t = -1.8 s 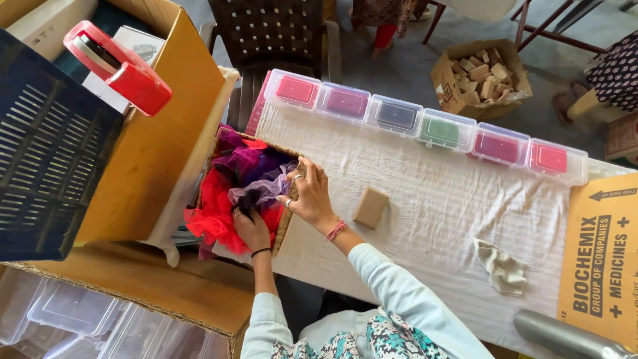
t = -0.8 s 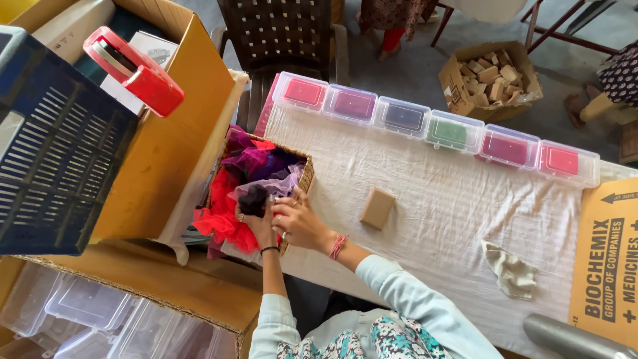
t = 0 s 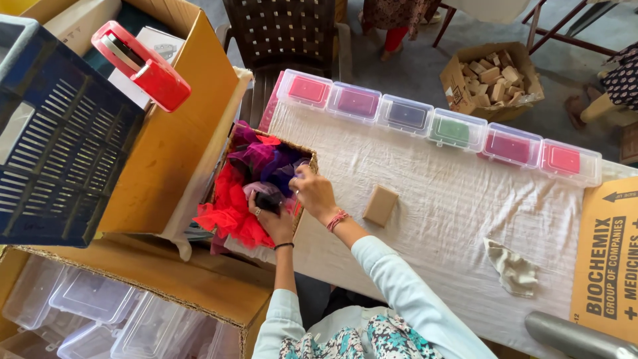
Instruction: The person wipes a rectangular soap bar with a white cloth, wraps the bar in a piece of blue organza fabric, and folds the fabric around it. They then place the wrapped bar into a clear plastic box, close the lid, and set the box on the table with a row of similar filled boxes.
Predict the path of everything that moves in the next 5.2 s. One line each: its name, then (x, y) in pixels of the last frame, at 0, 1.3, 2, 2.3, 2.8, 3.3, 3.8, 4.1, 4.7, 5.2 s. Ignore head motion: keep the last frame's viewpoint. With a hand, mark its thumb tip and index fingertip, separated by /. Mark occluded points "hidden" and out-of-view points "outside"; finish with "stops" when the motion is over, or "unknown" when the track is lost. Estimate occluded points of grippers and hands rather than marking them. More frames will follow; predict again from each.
blue organza fabric: (283, 174) (446, 245) (440, 245) (437, 242) (430, 226) (434, 235) (451, 216) (446, 211) (472, 207) (491, 219)
left hand: (281, 203)/(253, 192) (415, 234)/(419, 227) (375, 224)/(381, 217) (371, 224)/(371, 220) (381, 246)/(370, 233) (374, 268)/(372, 268) (413, 234)/(421, 226) (411, 262)/(410, 217) (413, 268)/(408, 218) (382, 215)/(366, 193)
right hand: (292, 190)/(290, 183) (459, 239)/(449, 232) (458, 233)/(453, 232) (457, 231)/(454, 230) (442, 228)/(441, 228) (436, 222)/(436, 222) (445, 220)/(446, 220) (431, 235)/(434, 230) (438, 225)/(451, 208) (444, 255)/(465, 243)

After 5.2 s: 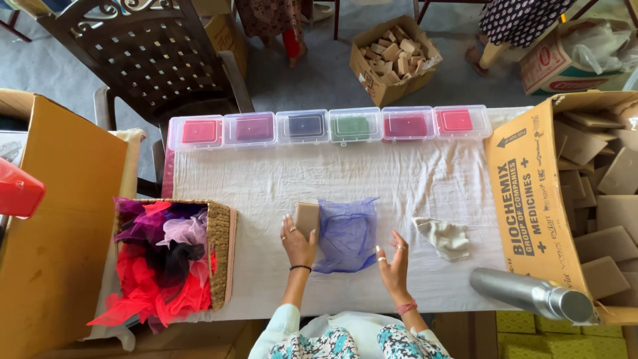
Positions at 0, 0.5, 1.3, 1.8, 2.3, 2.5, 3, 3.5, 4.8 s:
blue organza fabric: (346, 235) (346, 235) (346, 235) (328, 243) (325, 241) (325, 241) (325, 241) (325, 241) (316, 242)
tan rectangular soap bar: (306, 219) (306, 218) (286, 245) (305, 255) (342, 264) (344, 264) (328, 255) (359, 246) (325, 253)
left hand: (312, 230)/(288, 215) (318, 226)/(293, 212) (285, 252)/(281, 242) (295, 261)/(307, 248) (337, 268)/(346, 254) (339, 266)/(347, 255) (332, 262)/(323, 240) (304, 250)/(288, 242) (348, 283)/(339, 269)
right hand: (378, 249)/(394, 231) (377, 270)/(388, 249) (324, 273)/(323, 247) (336, 275)/(342, 238) (336, 295)/(343, 233) (338, 292)/(346, 233) (338, 278)/(338, 247) (356, 265)/(362, 240) (343, 229)/(356, 220)

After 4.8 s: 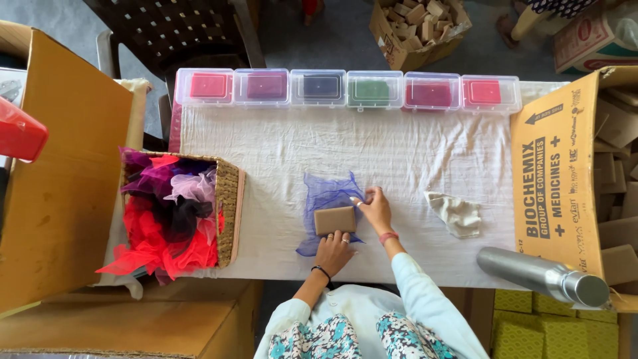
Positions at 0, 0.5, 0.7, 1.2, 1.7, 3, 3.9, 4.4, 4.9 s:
blue organza fabric: (332, 204) (337, 200) (336, 196) (342, 196) (349, 196) (344, 216) (346, 211) (351, 214) (357, 215)
tan rectangular soap bar: (335, 220) (339, 214) (339, 214) (339, 214) (347, 215) (350, 216) (343, 220) (345, 224) (345, 224)
left hand: (354, 252)/(347, 238) (358, 255)/(357, 245) (358, 239)/(358, 228) (364, 246)/(365, 245) (362, 259)/(367, 248) (316, 248)/(311, 246) (322, 248)/(303, 233) (313, 251)/(314, 246) (315, 253)/(316, 248)
right hand: (354, 199)/(368, 192) (369, 184)/(371, 182) (361, 183)/(366, 180) (371, 185)/(369, 185) (354, 217)/(357, 199) (350, 234)/(350, 203) (341, 235)/(342, 205) (363, 254)/(358, 248) (369, 258)/(368, 255)

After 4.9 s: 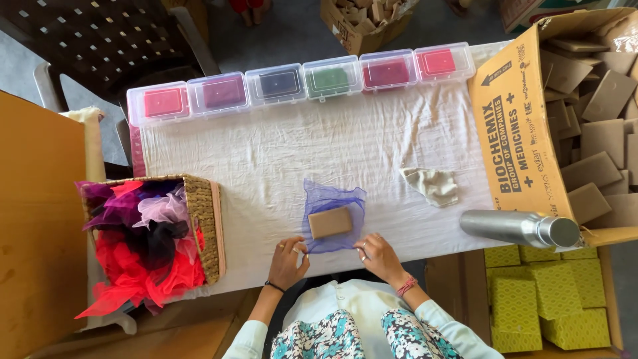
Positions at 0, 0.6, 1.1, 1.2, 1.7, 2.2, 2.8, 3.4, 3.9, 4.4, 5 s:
left hand: (305, 256)/(305, 250) (304, 222)/(301, 222) (340, 237)/(332, 206) (339, 236)/(333, 206) (340, 242)/(343, 215) (343, 239)/(341, 208) (339, 239)/(341, 212) (343, 236)/(335, 218) (340, 238)/(336, 219) (346, 256)/(344, 228) (353, 255)/(350, 236)
right hand: (359, 250)/(357, 247) (355, 213)/(358, 214) (354, 208)/(356, 202) (354, 201)/(360, 189) (344, 176)/(346, 171) (346, 180)/(340, 177) (348, 182)/(343, 180) (344, 237)/(345, 217) (342, 227)/(340, 209) (347, 212)/(341, 204) (346, 230)/(340, 221)

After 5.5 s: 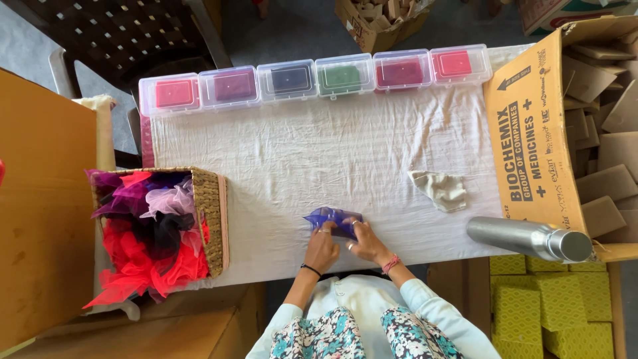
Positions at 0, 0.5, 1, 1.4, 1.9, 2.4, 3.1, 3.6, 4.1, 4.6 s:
left hand: (336, 243)/(338, 226) (311, 226)/(306, 210) (298, 241)/(303, 237) (331, 235)/(335, 213) (303, 243)/(306, 235) (324, 228)/(335, 217) (329, 248)/(322, 222) (312, 222)/(319, 211) (306, 233)/(307, 218) (331, 248)/(330, 243)

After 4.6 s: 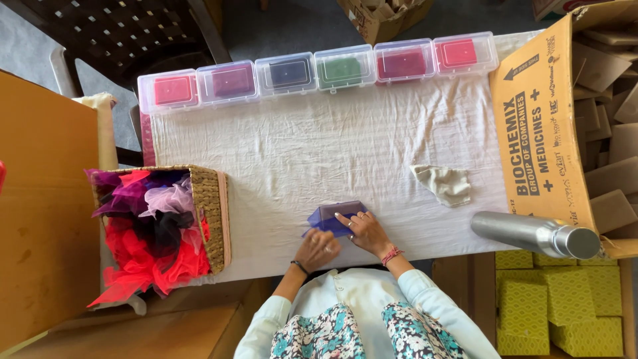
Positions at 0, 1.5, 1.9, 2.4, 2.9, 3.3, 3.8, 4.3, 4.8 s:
blue organza fabric: (334, 219) (336, 224) (337, 223) (342, 219) (339, 218) (348, 200) (346, 193) (345, 188) (341, 194)
tan rectangular soap bar: (341, 217) (343, 221) (343, 221) (346, 219) (342, 220) (350, 203) stops
left hand: (334, 244)/(333, 240) (343, 246)/(341, 234) (332, 244)/(337, 226) (333, 241)/(337, 213) (333, 226)/(341, 213) (338, 198)/(340, 192) (330, 187)/(330, 183) (326, 197)/(316, 190) (323, 214)/(311, 201)
right hand: (348, 235)/(335, 214) (348, 244)/(339, 219) (349, 236)/(337, 217) (352, 235)/(338, 218) (355, 232)/(344, 218) (359, 201)/(356, 193) (355, 198)/(354, 185) stops

